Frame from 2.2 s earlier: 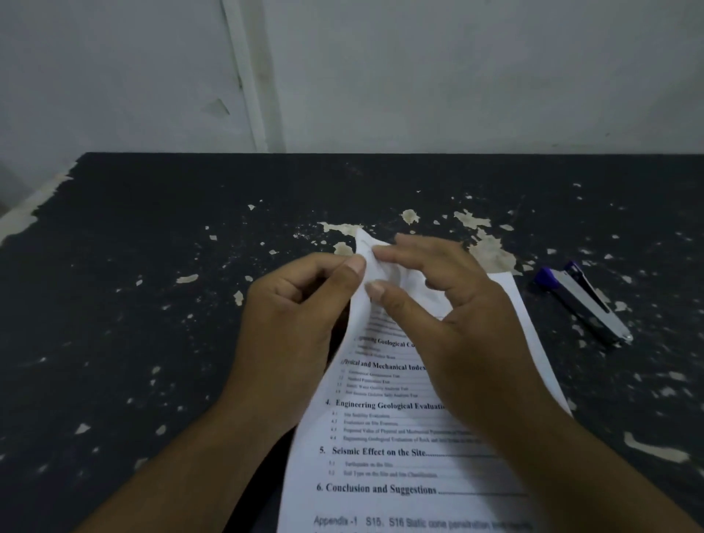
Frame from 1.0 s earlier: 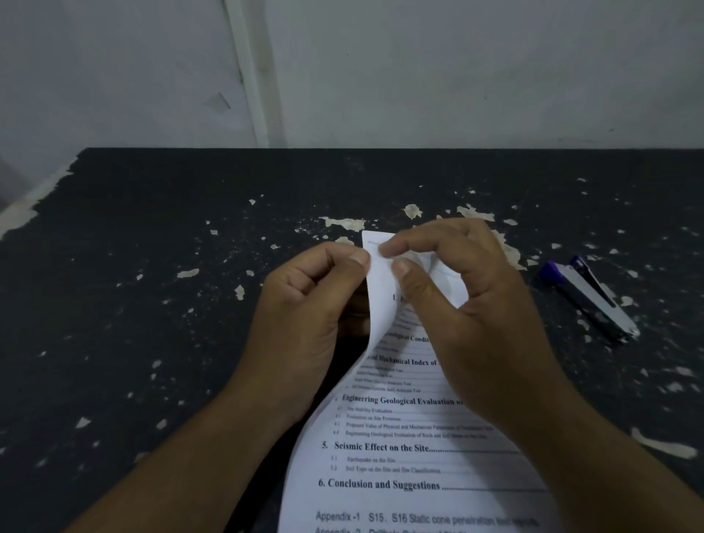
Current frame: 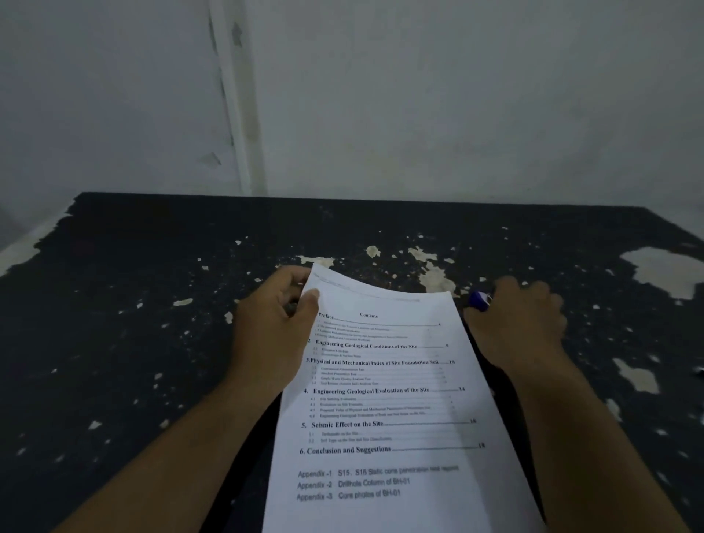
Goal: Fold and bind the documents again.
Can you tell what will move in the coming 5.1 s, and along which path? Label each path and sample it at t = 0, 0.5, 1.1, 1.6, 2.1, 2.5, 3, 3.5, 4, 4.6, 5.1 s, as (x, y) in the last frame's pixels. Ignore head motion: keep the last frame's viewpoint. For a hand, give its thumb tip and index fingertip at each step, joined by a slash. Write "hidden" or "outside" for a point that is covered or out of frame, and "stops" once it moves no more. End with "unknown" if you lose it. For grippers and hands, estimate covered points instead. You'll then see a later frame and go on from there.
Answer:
stack of white printed documents: (387, 390) (384, 391) (387, 403) (392, 410) (394, 410) (393, 413) (392, 416) (389, 420) stops
purple and silver stapler: (484, 301) (460, 283) (381, 327) (365, 300) (347, 286) (339, 290) (345, 286) (350, 290) (346, 295) (338, 300) (339, 300)
left hand: (315, 290)/(326, 279) (308, 287)/(326, 290) (314, 286)/(324, 303) (325, 290)/(320, 321) (327, 291)/(322, 322) (327, 293)/(324, 320) stops
right hand: (470, 308)/(501, 290) (440, 273)/(462, 268) (371, 330)/(366, 320) (358, 304)/(347, 279) (364, 306)/(350, 280) (360, 302)/(342, 284) (346, 294)/(334, 282) (346, 301)/(340, 286) (346, 300)/(339, 287) (352, 296)/(347, 289) (354, 298)/(348, 291)

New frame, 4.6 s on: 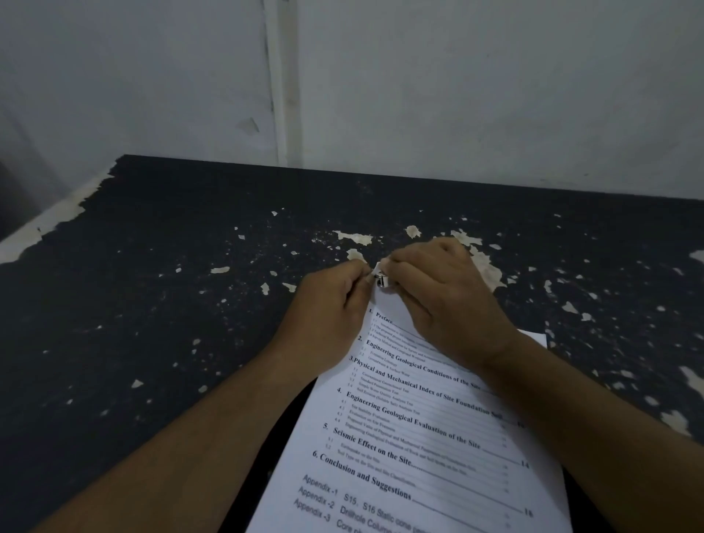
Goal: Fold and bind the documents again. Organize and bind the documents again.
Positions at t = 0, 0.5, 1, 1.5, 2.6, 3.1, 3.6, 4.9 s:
stack of white printed documents: (427, 411) (429, 411) (431, 406) (430, 403) (426, 386) (416, 388) (414, 381) (430, 330)
purple and silver stapler: (387, 279) (388, 279) (416, 268) (402, 263) (539, 327) (629, 352) hidden outside
left hand: (370, 275)/(370, 299) (368, 275)/(366, 301) (366, 270)/(360, 302) (368, 274)/(372, 301) (337, 257)/(338, 280) (345, 262)/(343, 283) (345, 263)/(343, 283) (314, 173)/(335, 160)
right hand: (395, 276)/(389, 269) (395, 278)/(389, 271) (410, 274)/(412, 270) (379, 265)/(400, 287) (500, 301)/(515, 317) (563, 325)/(577, 330) (580, 319)/(582, 303) (539, 270)/(527, 265)

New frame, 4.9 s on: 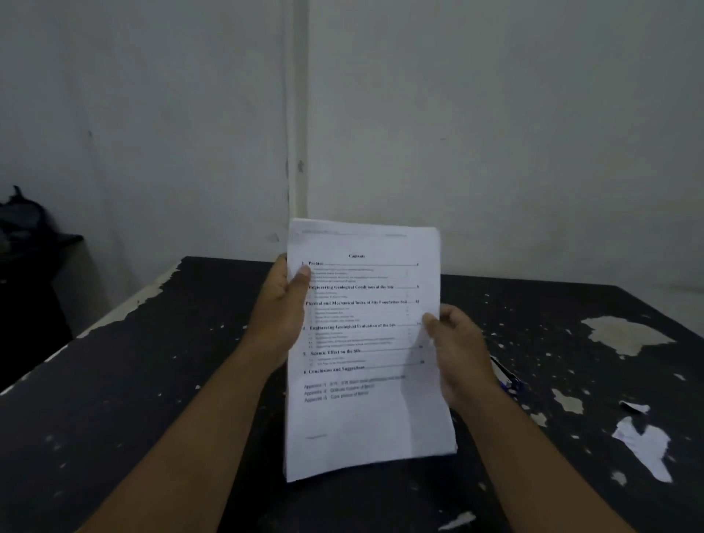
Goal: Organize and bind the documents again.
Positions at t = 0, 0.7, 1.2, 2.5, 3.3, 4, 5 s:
stack of white printed documents: (365, 343) (366, 284) (370, 274) (368, 284) (368, 281) (362, 281) (358, 286)
purple and silver stapler: (506, 378) (506, 378) (506, 378) (506, 378) (506, 378) hidden (378, 254)
left hand: (307, 265)/(317, 260) (306, 296)/(311, 293) (293, 173)/(304, 186) (307, 167)/(294, 166) (313, 205)/(322, 219) (308, 207)/(315, 216) (309, 208)/(322, 214)
right hand: (427, 314)/(420, 311) (423, 292)/(419, 283) (456, 193)/(442, 194) (439, 191)/(438, 194) (459, 300)/(458, 317) (475, 356)/(488, 362) (339, 269)/(361, 238)

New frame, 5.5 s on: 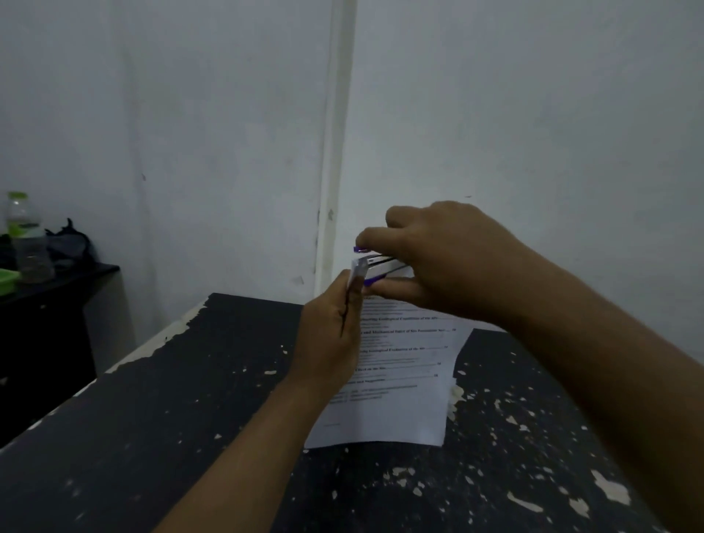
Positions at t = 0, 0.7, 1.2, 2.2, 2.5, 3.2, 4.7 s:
stack of white printed documents: (391, 352) (390, 368) (396, 370) (391, 359) (384, 365) (383, 383) (438, 429)
purple and silver stapler: (383, 266) (392, 285) (405, 283) (475, 270) (497, 335) hidden (568, 453)
left hand: (366, 281)/(378, 291) (381, 294)/(382, 290) (398, 298)/(394, 290) (357, 265)/(360, 299) (349, 271)/(354, 305) (357, 292)/(359, 316) (442, 352)/(440, 321)
right hand: (361, 283)/(354, 241) (379, 297)/(363, 271) (383, 295)/(400, 290) (443, 273)/(455, 259) (475, 328)/(493, 349) (513, 411)/(533, 407) (443, 314)/(447, 323)

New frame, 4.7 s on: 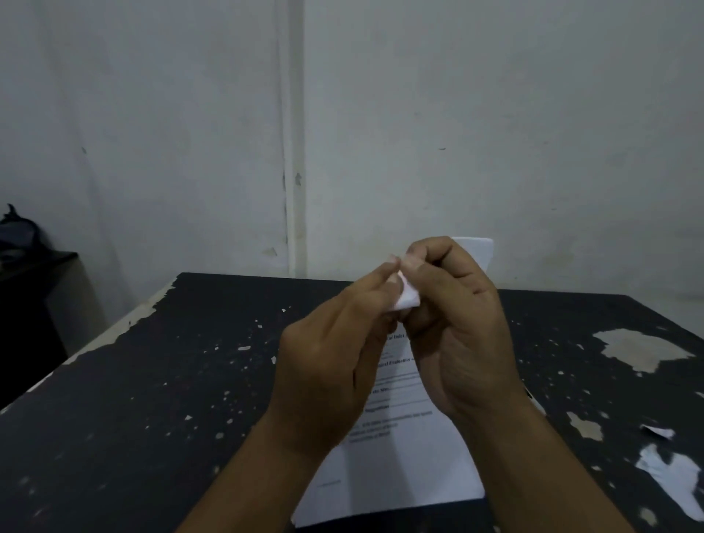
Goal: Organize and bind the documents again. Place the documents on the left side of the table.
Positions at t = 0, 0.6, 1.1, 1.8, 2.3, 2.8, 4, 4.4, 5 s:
stack of white printed documents: (396, 390) (420, 390) (419, 393) (412, 385) (408, 383) (383, 375) (344, 393) (309, 329) (227, 333)
left hand: (398, 307)/(398, 274) (433, 333)/(403, 298) (428, 333)/(419, 302) (426, 325)/(411, 294) unknown
right hand: (398, 265)/(402, 274) (424, 297)/(436, 250) (420, 291)/(441, 243) (422, 287)/(447, 245) (426, 267)/(423, 227) (368, 251)/(376, 245) (394, 363)/(385, 361) (359, 312)/(353, 311) (262, 344)/(261, 358)

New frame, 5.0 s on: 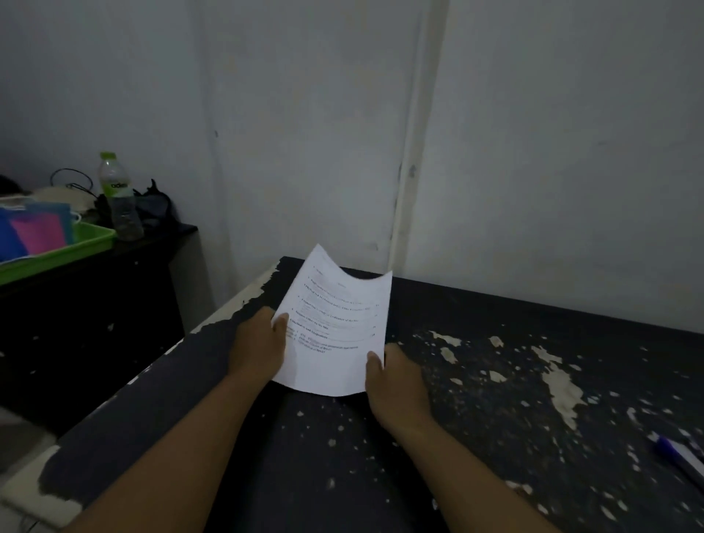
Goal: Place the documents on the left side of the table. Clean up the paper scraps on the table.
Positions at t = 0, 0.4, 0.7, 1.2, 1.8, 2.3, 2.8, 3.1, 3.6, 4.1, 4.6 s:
left hand: (281, 313)/(276, 333) (273, 316)/(266, 329) (276, 316)/(266, 327) (393, 342)/(386, 359) (548, 413)/(543, 399) (536, 412)/(536, 397) (555, 421)/(553, 407) (557, 421)/(556, 408) (559, 421)/(557, 411) (560, 421)/(557, 410) (703, 509)/(694, 508)
right hand: (374, 350)/(371, 364) (367, 352)/(366, 367) (364, 354)/(368, 367) (454, 364)/(448, 382) (642, 438)/(619, 424) (649, 451)/(631, 430) (626, 442)/(626, 446) (622, 435)/(630, 456) (620, 437)/(627, 448) (624, 433)/(621, 446) outside

